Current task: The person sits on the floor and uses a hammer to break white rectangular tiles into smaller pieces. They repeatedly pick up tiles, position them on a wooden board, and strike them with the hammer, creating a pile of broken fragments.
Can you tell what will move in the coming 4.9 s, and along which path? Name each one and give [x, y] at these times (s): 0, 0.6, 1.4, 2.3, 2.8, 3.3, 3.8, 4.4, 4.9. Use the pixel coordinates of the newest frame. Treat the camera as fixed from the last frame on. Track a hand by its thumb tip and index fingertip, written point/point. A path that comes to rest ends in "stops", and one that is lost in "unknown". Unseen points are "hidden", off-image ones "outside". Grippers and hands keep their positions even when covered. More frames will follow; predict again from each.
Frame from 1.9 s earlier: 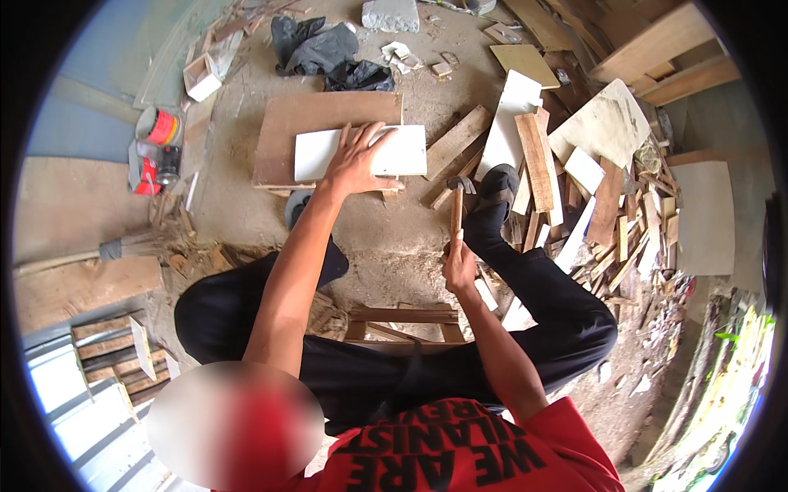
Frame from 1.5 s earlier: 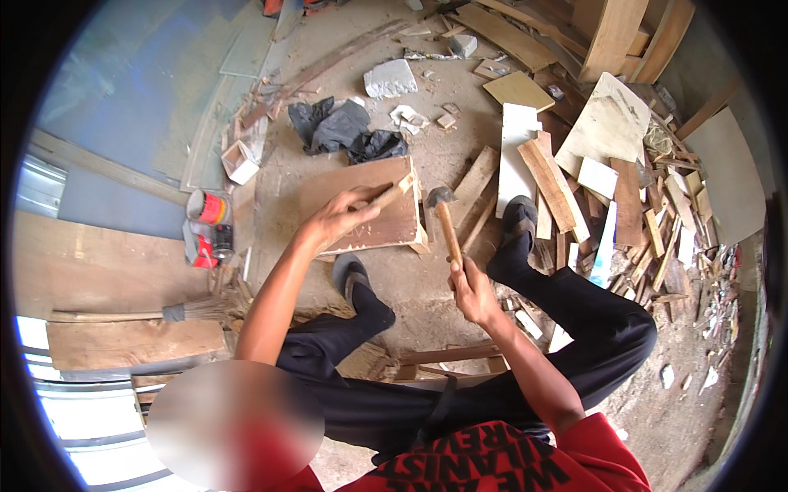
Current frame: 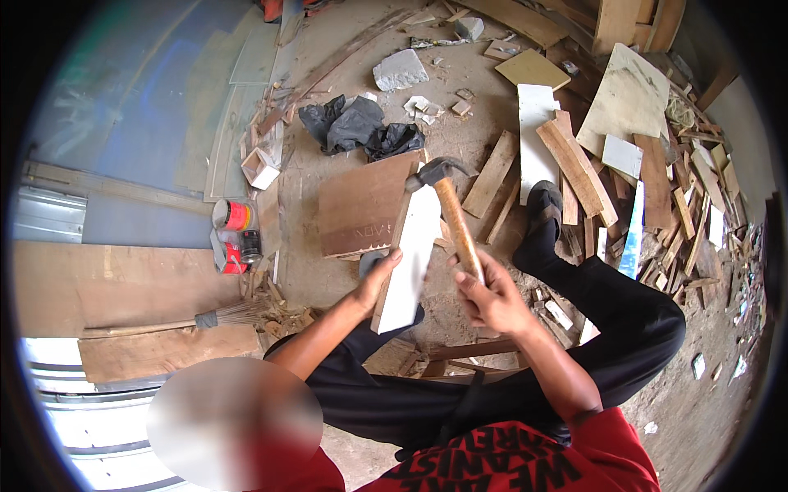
claw hammer with wooden handle: [453, 215] [473, 221] [465, 240] [485, 240] [483, 236] [448, 211] [460, 207] [459, 206] [454, 216]
white rectangular board: [408, 256] [369, 217] [366, 227] [377, 228] [387, 232] [381, 229] stops
left hand: [396, 247]/[414, 247] [387, 235]/[365, 203] [438, 220]/[437, 223] [394, 213]/[372, 198] [429, 242]/[402, 198] [407, 233]/[403, 203] [400, 220]/[403, 213] [403, 221]/[406, 205] [405, 222]/[406, 212]
right hand: [459, 277]/[452, 267] [480, 266]/[486, 248] [480, 272]/[486, 256] [488, 264]/[499, 267] [486, 267]/[497, 269] [463, 245]/[473, 242] [467, 242]/[477, 239] [467, 242]/[475, 235] [467, 243]/[479, 242]

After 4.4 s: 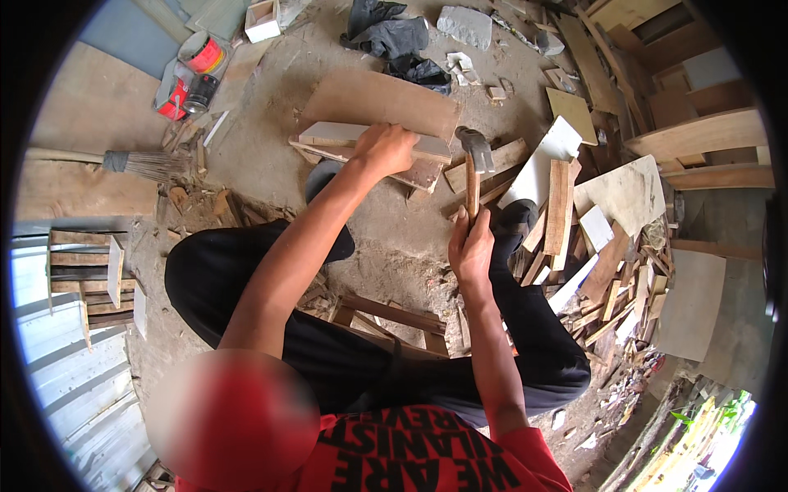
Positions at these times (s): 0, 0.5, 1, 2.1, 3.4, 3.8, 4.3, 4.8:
claw hammer with wooden handle: [473, 178] [458, 182] [478, 210] [471, 216] [491, 199] [463, 217] [479, 191] [463, 223]
white rectangular board: [374, 143] [374, 144] [378, 153] [388, 157] stops
left hand: [401, 154]/[413, 141] [403, 155]/[409, 148] [422, 187]/[421, 142] [430, 141]/[428, 135] stops
right hand: [459, 214]/[469, 212] [455, 214]/[465, 219] [466, 234]/[468, 245] [467, 239]/[464, 248] [481, 238]/[472, 231] [461, 239]/[452, 249] [475, 224]/[461, 231] [458, 247]/[447, 255]

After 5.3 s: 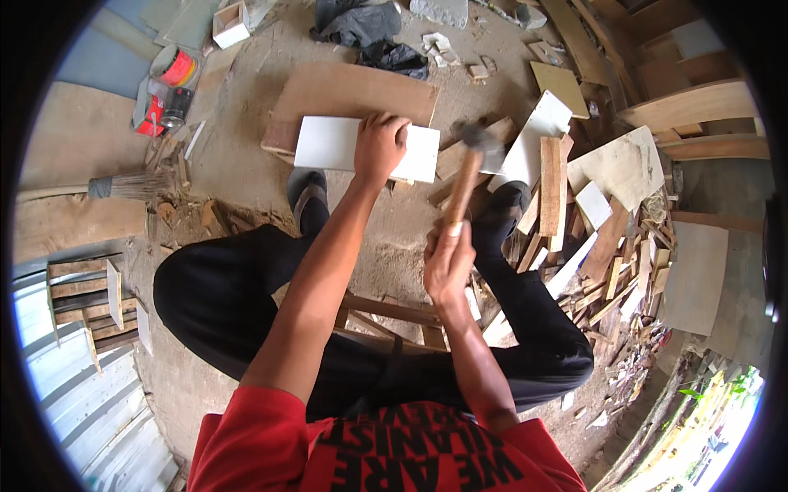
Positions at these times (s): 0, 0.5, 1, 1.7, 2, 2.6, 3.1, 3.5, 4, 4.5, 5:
claw hammer with wooden handle: [465, 184] [451, 199] [461, 203] [391, 253] [393, 254] [415, 231] [426, 222] [459, 212] [489, 198] [546, 200] [537, 206]
white rectangular board: [367, 149] [367, 150] [361, 148] [325, 200] [321, 202] [346, 164] [362, 155] [399, 165] [381, 105] [387, 129] [389, 132]
left hand: [405, 128]/[407, 123] [403, 127]/[405, 123] [391, 187]/[400, 128] [344, 219]/[351, 176] [337, 222]/[349, 176] [320, 198]/[317, 171] [322, 171]/[302, 146] [370, 193]/[346, 178] [345, 131]/[346, 105] [397, 151]/[375, 108] [398, 153]/[378, 110]
right hand: [451, 226]/[437, 228] [442, 229]/[436, 232] [455, 225]/[437, 238] [411, 295]/[396, 264] [413, 289]/[397, 279] [439, 278]/[416, 256] [428, 270]/[419, 268] [433, 255]/[429, 231] [472, 227]/[484, 212] [523, 218]/[539, 215] [457, 211]/[473, 204]

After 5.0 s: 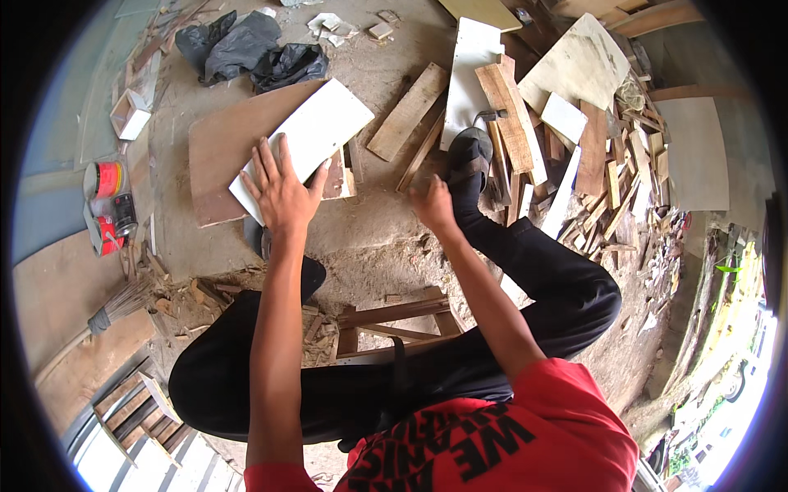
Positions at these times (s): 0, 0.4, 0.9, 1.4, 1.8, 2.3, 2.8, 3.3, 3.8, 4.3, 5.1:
white rectangular board: [303, 149] hidden hidden hidden hidden [304, 151] [305, 144] [302, 148] [303, 150] [286, 144] [259, 136]
right hand: [417, 185]/[432, 170] [402, 180]/[417, 168] [392, 185]/[410, 164] [403, 172]/[418, 147] [402, 192]/[420, 168] [394, 178]/[420, 157] [425, 212]/[432, 211] [453, 185]/[459, 182] [459, 171]/[467, 170] [453, 177]/[462, 172] [386, 177]/[381, 179]

